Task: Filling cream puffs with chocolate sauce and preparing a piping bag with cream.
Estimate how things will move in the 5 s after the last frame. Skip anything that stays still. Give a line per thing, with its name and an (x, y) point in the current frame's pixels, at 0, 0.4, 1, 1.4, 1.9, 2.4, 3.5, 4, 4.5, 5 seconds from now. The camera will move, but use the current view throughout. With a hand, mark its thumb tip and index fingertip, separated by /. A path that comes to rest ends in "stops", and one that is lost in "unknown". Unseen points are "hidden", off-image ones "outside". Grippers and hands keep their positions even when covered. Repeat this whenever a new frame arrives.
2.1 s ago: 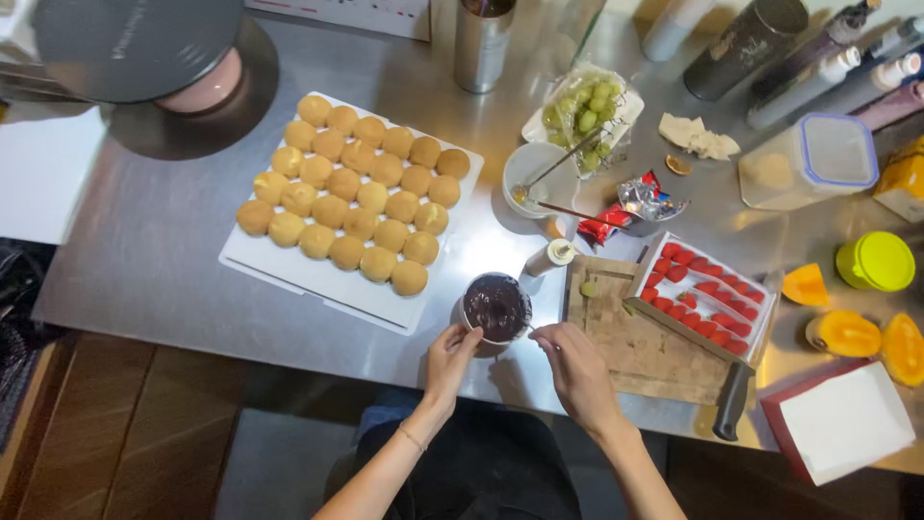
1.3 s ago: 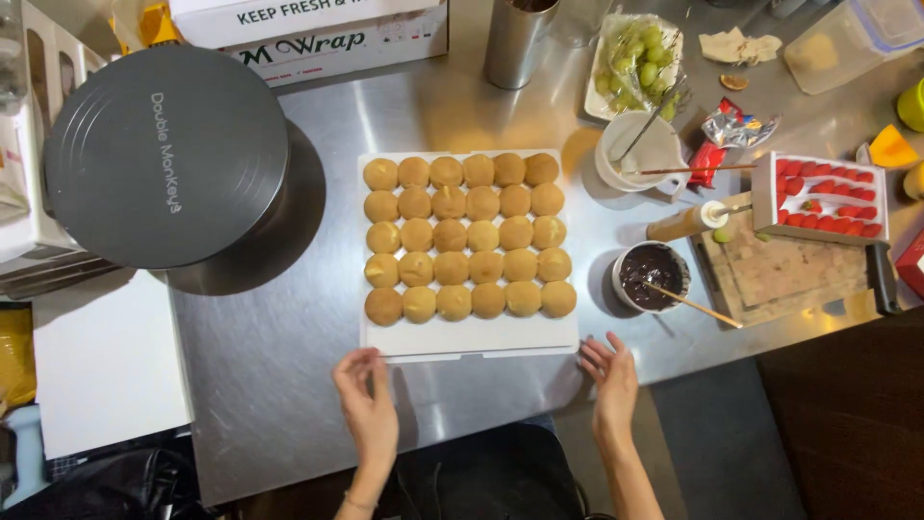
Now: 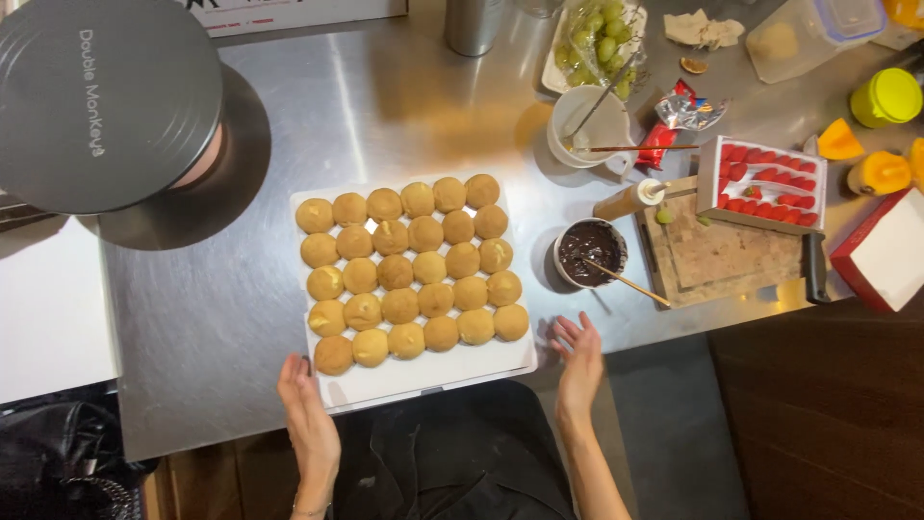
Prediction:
white tray of cream puffs: (413, 293) (429, 274) stops
long thin metal spoon: (625, 282) (623, 283) (641, 279) (637, 274) (634, 255) (386, 190) (360, 203) (441, 222) (530, 220) (503, 198)
golden cream puff: (315, 215) (331, 226) (331, 226) (333, 197) (343, 188) (293, 181) (243, 214) (323, 207) (334, 176) (325, 184)
golden cream puff: (349, 209) (361, 197) (361, 197) (361, 197) (361, 197) (361, 197) (361, 197) (361, 197) (361, 197) (373, 178)
golden cream puff: (384, 204) (397, 188) stops
golden cream puff: (417, 199) (430, 183) stops
golden cream puff: (449, 195) (462, 179) stops
golden cream puff: (481, 191) (495, 177) stops
golden cream puff: (319, 250) (332, 233) stops
left hand: (299, 377)/(292, 359) (433, 429)/(435, 417) (358, 306)/(357, 319) (343, 206)/(312, 171) (351, 203)/(340, 173) (299, 184)/(283, 172) (225, 210)/(253, 207) (340, 215)/(316, 193) (353, 170)/(335, 149) (384, 189)/(380, 164)
right hand: (586, 331)/(580, 310) (644, 284)/(637, 279) (663, 294)/(647, 288) (654, 293)/(651, 288) (651, 271)/(648, 274) (447, 197)/(423, 200) (404, 206)/(389, 212) (500, 237)/(477, 238) (609, 248)/(579, 246) (575, 218)/(544, 218)

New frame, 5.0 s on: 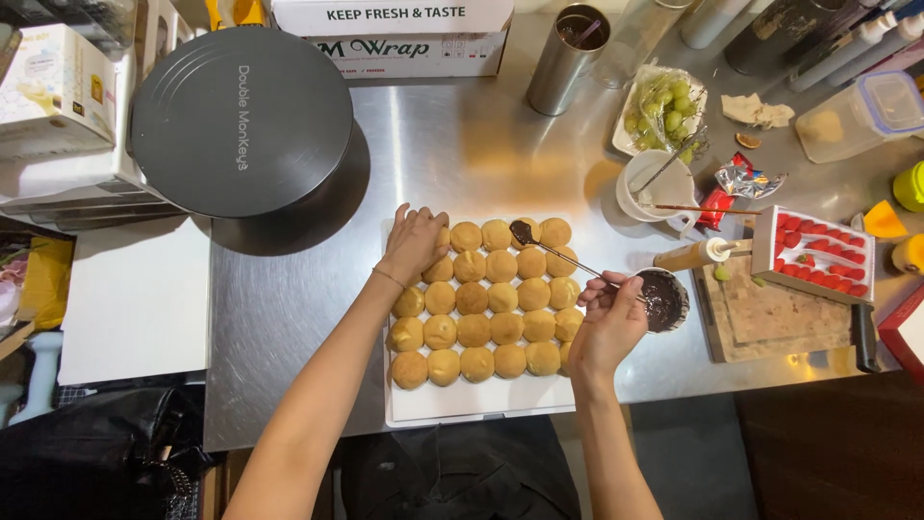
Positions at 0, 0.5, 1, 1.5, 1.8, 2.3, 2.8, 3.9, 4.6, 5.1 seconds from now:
long thin metal spoon: (573, 261) (477, 256) (439, 265) (443, 273) (482, 258) (585, 273) (698, 297) (661, 328) (455, 243) (461, 244)
golden cream puff: (437, 237) (370, 205) (325, 290) (342, 284) (351, 253) (443, 238) (447, 243) hidden (431, 238) (431, 238)
golden cream puff: (465, 237) (465, 237) (465, 237) (465, 237) (465, 237) (465, 237) (465, 237) (417, 204) (325, 236) (341, 237)
left hand: (447, 247)/(444, 224) (345, 198)/(375, 197) (307, 290)/(328, 277) (337, 284)/(341, 268) (359, 260)/(348, 238) (453, 250)/(444, 221) (459, 247)/(448, 235) (396, 196)/(425, 198) (318, 234)/(331, 222) (336, 233)/(345, 223)
right hand: (639, 282)/(608, 280) (512, 265)/(497, 266) (448, 284)/(448, 280) (451, 283)/(450, 279) (521, 261)/(501, 264) (636, 298)/(611, 292) (760, 340)/(729, 323) (673, 354)/(672, 347) (469, 257)/(467, 254) (469, 258)/(467, 258)

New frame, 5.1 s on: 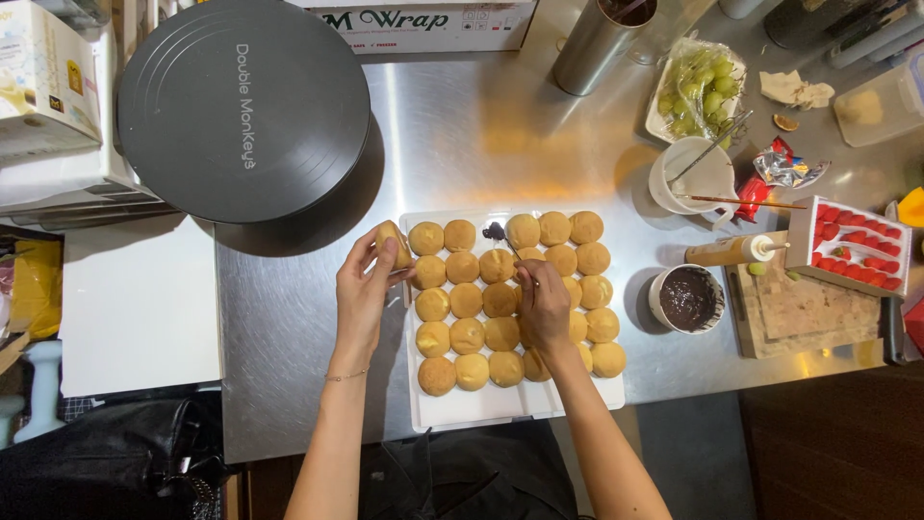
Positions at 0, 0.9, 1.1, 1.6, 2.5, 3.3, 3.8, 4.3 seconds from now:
long thin metal spoon: (514, 251) (683, 285) (758, 314) (720, 332) (677, 278) (575, 247) (597, 233) (623, 235)
golden cream puff: (391, 244) (519, 234) (525, 242) stops
golden cream puff: (523, 231) (523, 231) (523, 231) (513, 250) (490, 223) (483, 225) hidden hidden
left hand: (391, 242)/(394, 229) (527, 248)/(517, 218) (530, 248)/(522, 229) (534, 265)/(520, 238) (476, 213)/(498, 215) (476, 220)/(483, 207) unknown
right hand: (522, 267)/(520, 266) (743, 319)/(716, 312) (827, 356)/(792, 344) (723, 351)/(720, 343) (743, 299)/(712, 295) (582, 263)/(582, 260) (626, 246)/(610, 246) (673, 246)/(644, 245)

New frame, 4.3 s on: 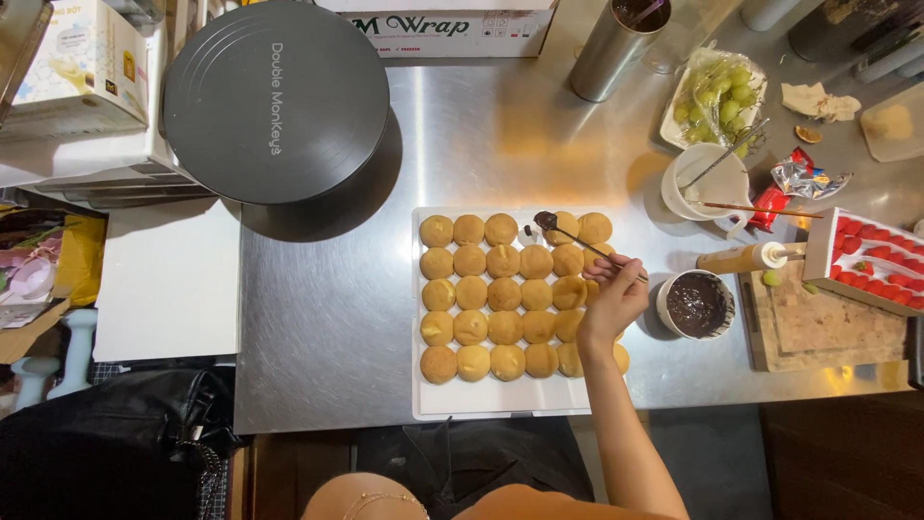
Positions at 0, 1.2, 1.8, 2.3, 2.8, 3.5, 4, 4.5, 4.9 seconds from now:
long thin metal spoon: (591, 248) (770, 338) (712, 332) (693, 309) (576, 277) (584, 277) (593, 267) (695, 284) (734, 333)
golden cream puff: (563, 228) (563, 228) (560, 234) hidden hidden (558, 328) (538, 214) (568, 234) (570, 234)
right hand: (638, 262)/(611, 259) (832, 378)/(793, 361) (729, 357)/(707, 349) (741, 345)/(717, 338) (596, 282)/(587, 283) (589, 285)/(587, 283) (636, 276)/(611, 274) (743, 315)/(717, 308) (775, 358)/(742, 350)

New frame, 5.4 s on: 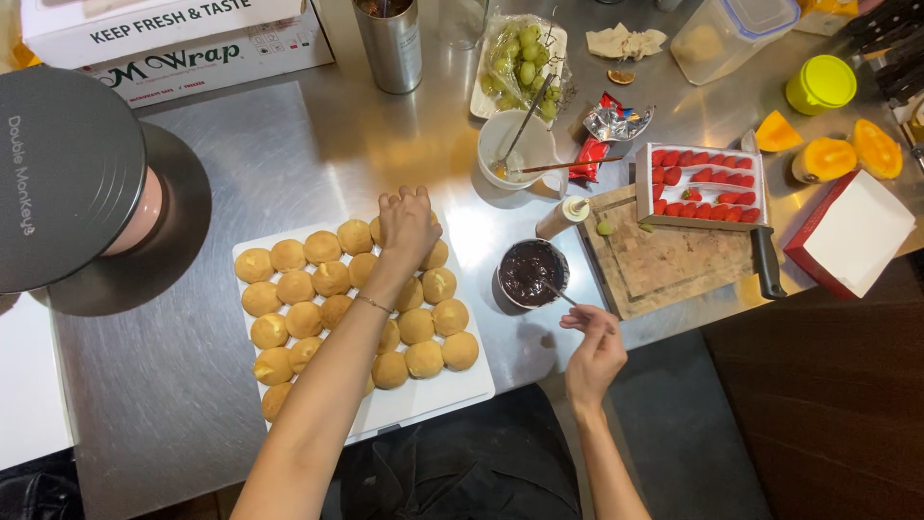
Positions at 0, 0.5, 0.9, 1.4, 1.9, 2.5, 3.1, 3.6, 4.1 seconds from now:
long thin metal spoon: (566, 299) (565, 300) (511, 243) (437, 224) (462, 222) (576, 294) (573, 315) stops
golden cream puff: (378, 230) (378, 230) (378, 230) (378, 230) (378, 230) (391, 226) (400, 223) (401, 220) (414, 220)
golden cream puff: (405, 214) (387, 198) (370, 184) (341, 191) (372, 179) (432, 212) (436, 219) (433, 215) hidden
left hand: (433, 226)/(420, 201) (439, 224)/(428, 194) (347, 163)/(388, 173) (322, 177)/(349, 176) (377, 175)/(373, 163) (446, 225)/(431, 195) (420, 233)/(401, 209) (390, 207)/(382, 185) (396, 237)/(387, 208)
right hand: (594, 315)/(578, 309) (600, 321)/(588, 315) (570, 259)/(547, 255) (470, 241)/(466, 238) (501, 235)/(492, 235) (632, 314)/(604, 306) (461, 238)/(465, 224) (431, 221)/(444, 198) (410, 232)/(414, 202)

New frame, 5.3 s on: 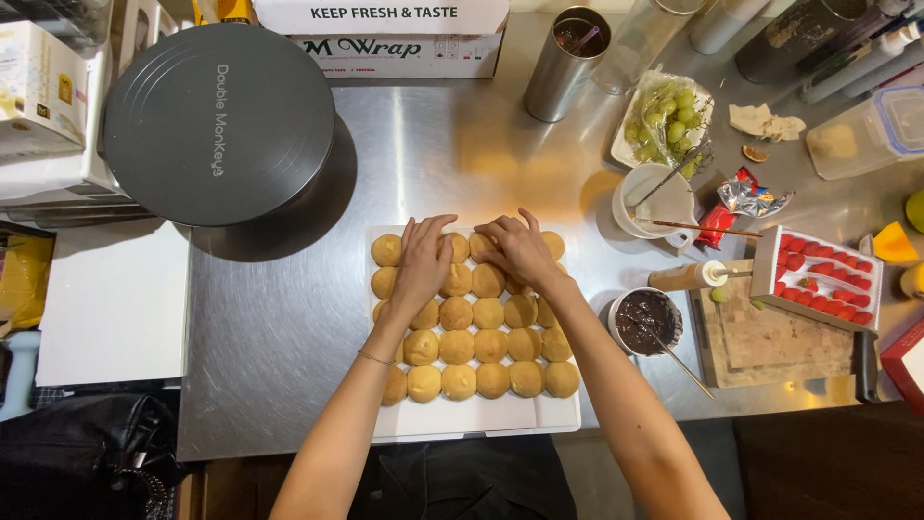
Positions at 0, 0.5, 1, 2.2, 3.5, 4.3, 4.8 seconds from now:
long thin metal spoon: (676, 358) (676, 358) (676, 358) (676, 358) (676, 358) (637, 349) (647, 326)
golden cream puff: (484, 247) (484, 247) (464, 246) stops
golden cream puff: (385, 282) (385, 282) (385, 282) (385, 282) (348, 287) (366, 293) (297, 291)
left hand: (448, 237)/(453, 219) (477, 276)/(484, 250) (486, 282)/(491, 253) (431, 249)/(432, 230) (378, 300)/(356, 274) (368, 298)/(341, 277) (265, 291)/(292, 278)
right hand: (476, 256)/(479, 230) (497, 270)/(495, 244) (555, 263)/(552, 234) (494, 262)/(498, 232) (567, 333)/(558, 324) (644, 353)/(636, 345) (655, 346)/(655, 341)

